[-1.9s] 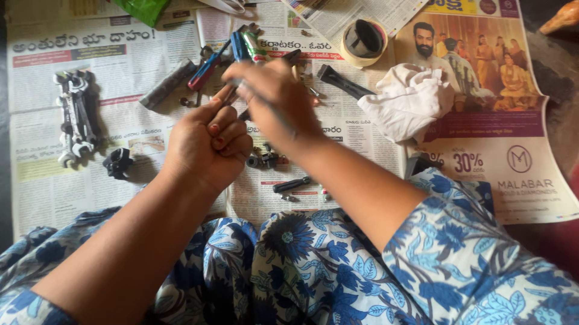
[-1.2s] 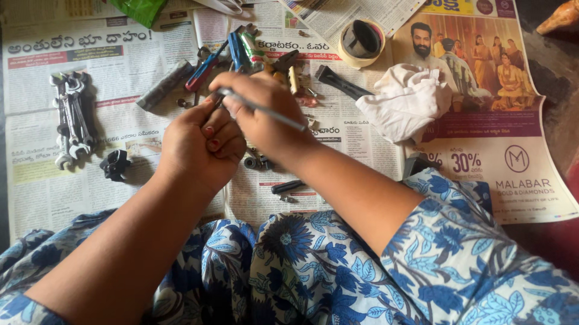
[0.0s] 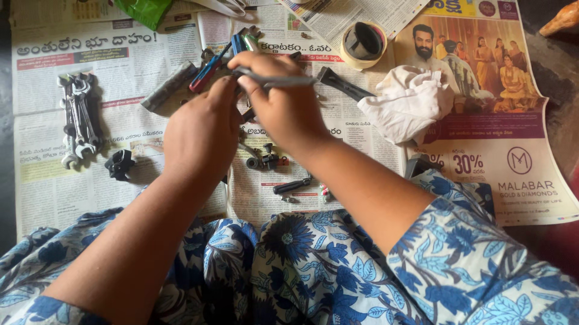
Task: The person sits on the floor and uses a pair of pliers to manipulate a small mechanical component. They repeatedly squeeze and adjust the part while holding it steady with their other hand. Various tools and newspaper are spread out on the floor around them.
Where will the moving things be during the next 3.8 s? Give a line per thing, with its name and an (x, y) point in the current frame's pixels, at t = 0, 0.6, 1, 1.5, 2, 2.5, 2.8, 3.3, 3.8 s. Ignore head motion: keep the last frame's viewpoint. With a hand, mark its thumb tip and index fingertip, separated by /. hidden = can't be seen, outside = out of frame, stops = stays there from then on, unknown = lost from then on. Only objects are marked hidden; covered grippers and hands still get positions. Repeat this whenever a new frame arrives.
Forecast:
black long-handled brush: (269, 80) (275, 61) (265, 64) (280, 41) (300, 36) (290, 17) (297, 13) (260, 6) (311, 55)
small slender metal part: (242, 87) (247, 78) (241, 84) (255, 69) (267, 58) (257, 40) (258, 40) (237, 11) hidden
left hand: (233, 103)/(232, 90) (229, 102)/(230, 89) (230, 97)/(232, 89) (246, 74)/(244, 69) (254, 61)/(254, 61) (240, 39)/(248, 49) (243, 44)/(254, 47) (229, 29)/(235, 16) (261, 99)/(268, 78)
right hand: (244, 79)/(236, 65) (258, 61)/(251, 47) (248, 70)/(240, 55) (264, 56)/(257, 42) (280, 48)/(274, 36) (269, 30)/(262, 20) (271, 25)/(262, 15) outside (278, 67)/(271, 55)

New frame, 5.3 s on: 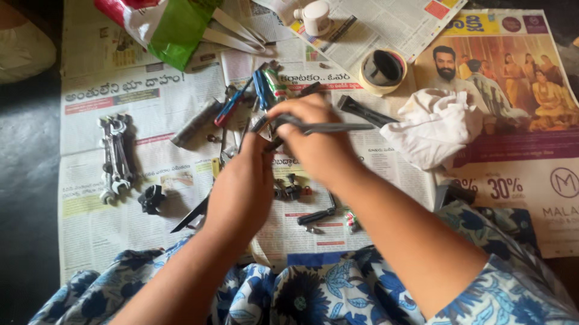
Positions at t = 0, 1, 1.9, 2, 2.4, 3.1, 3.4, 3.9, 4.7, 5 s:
black long-handled brush: (310, 127) (287, 135) (297, 136) (294, 135) (286, 141) (282, 149) (288, 146) (289, 151) (294, 144) (299, 137)
left hand: (270, 155)/(261, 152) (251, 148)/(244, 144) (263, 154)/(253, 149) (261, 155)/(252, 151) (261, 155)/(254, 151) (252, 150)/(247, 151) (253, 152)/(249, 149) (253, 153)/(246, 153) (260, 150)/(250, 146) (261, 152)/(250, 149)
right hand: (283, 131)/(272, 117) (261, 139)/(252, 125) (277, 133)/(267, 123) (280, 132)/(270, 120) (278, 134)/(267, 121) (269, 140)/(254, 131) (268, 143)/(254, 130) (266, 145)/(251, 132) (267, 141)/(255, 128) (273, 135)/(260, 123)

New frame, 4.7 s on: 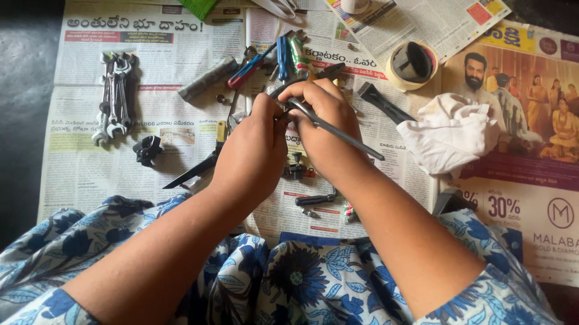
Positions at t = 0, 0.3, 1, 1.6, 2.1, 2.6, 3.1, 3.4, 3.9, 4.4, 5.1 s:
black long-handled brush: (319, 122) (326, 116) (321, 121) (323, 118) (329, 114) (330, 111) (336, 110) (333, 110) (337, 109) (317, 123) (319, 118)
small slender metal part: (283, 115) (288, 113) (284, 116) (288, 114) (291, 106) (284, 111) (280, 108) (282, 107) (294, 110) (290, 111) (286, 111)
left hand: (283, 122)/(273, 116) (284, 124)/(272, 119) (283, 123)/(272, 118) (284, 122)/(274, 118) (284, 121)/(274, 117) (280, 119)/(280, 115) (264, 113)/(272, 112) (270, 116)/(280, 108) (276, 125)/(281, 121) stops
right hand: (293, 114)/(284, 97) (299, 109)/(290, 93) (295, 113)/(285, 98) (301, 109)/(291, 90) (303, 103)/(293, 85) (301, 104)/(293, 87) (303, 100)/(294, 85) (302, 101)/(295, 84) (309, 99)/(303, 83) (288, 114)/(280, 103) (300, 108)/(291, 95)

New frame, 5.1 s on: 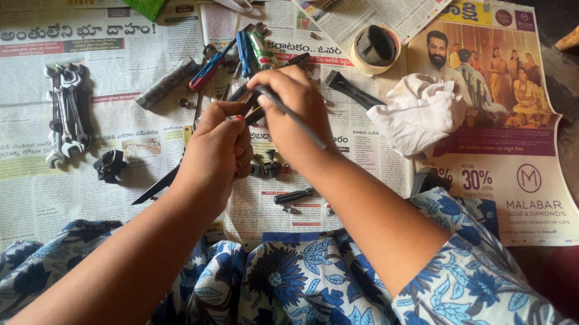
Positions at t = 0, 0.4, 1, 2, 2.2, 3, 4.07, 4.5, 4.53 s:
black long-handled brush: (285, 108) (284, 107) (309, 82) (299, 81) (302, 78) (300, 78) (312, 62) (300, 85) (300, 85)
small slender metal part: (249, 105) (248, 102) (257, 103) hidden hidden hidden (267, 108) (237, 97) (237, 97)
left hand: (240, 119)/(245, 113) (239, 118)/(245, 111) (243, 109)/(256, 124) (218, 95)/(237, 104) (221, 88)/(241, 96) (233, 96)/(246, 104) (261, 114)/(265, 136) (237, 106)/(254, 120) (237, 107)/(254, 120)
right hand: (263, 100)/(251, 86) (261, 99)/(250, 87) (260, 82)/(253, 71) (243, 93)/(235, 78) (247, 87)/(242, 74) (251, 91)/(247, 82) (270, 72)/(270, 66) (247, 99)/(248, 80) (246, 99)/(247, 81)

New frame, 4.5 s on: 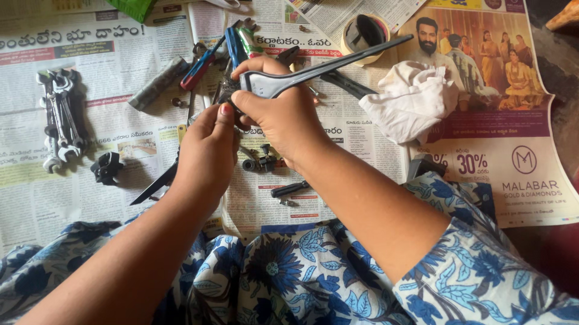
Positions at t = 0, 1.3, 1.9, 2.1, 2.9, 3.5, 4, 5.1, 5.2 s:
black long-handled brush: (288, 80) (289, 68) (280, 76) (287, 68) (285, 66) (296, 59) (310, 69) (294, 63) (297, 60)
small slender metal part: (226, 96) hidden hidden hidden hidden (249, 99) (245, 95) (245, 98) (247, 103)
left hand: (226, 105)/(244, 118) (261, 131)/(259, 146) (232, 109)/(249, 126) (247, 116)/(245, 140) (239, 119)/(243, 125) (249, 119)/(252, 121) (248, 111)/(251, 126) (248, 117)/(252, 128) (256, 122)/(260, 131)
right hand: (234, 97)/(234, 78) (259, 80)/(256, 102) (245, 86)/(242, 98) (255, 84)/(252, 101) (253, 84)/(249, 91) (263, 68)/(258, 87) (277, 55)/(266, 67) (261, 66)/(256, 80) (266, 66)/(260, 80)

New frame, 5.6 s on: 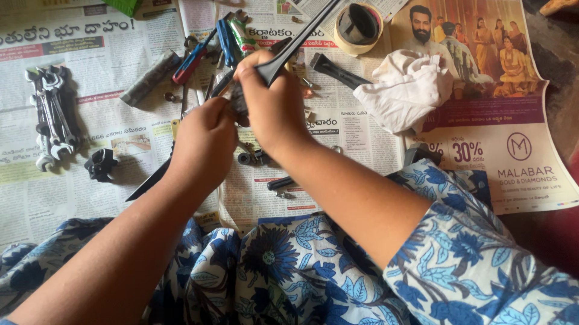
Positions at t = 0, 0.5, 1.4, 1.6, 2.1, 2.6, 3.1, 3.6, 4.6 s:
black long-handled brush: (275, 65) (268, 63) (276, 59) (279, 62) (280, 60) (270, 59) (291, 56) (289, 55) (284, 52)
left hand: (230, 112)/(240, 122) (229, 110)/(238, 125) (249, 122)/(249, 127) (234, 116)/(247, 124) (249, 118)/(247, 126) (238, 113)/(247, 128) (258, 134)/(258, 135) (232, 115)/(245, 127) (233, 118)/(240, 124)
right hand: (244, 66)/(241, 76) (236, 70)/(236, 80) (253, 71)/(245, 90) (248, 68)/(223, 79) (255, 72)/(232, 90) (240, 73)/(238, 71) (275, 57)/(259, 68) (277, 50)/(259, 70) (268, 43)/(254, 74)

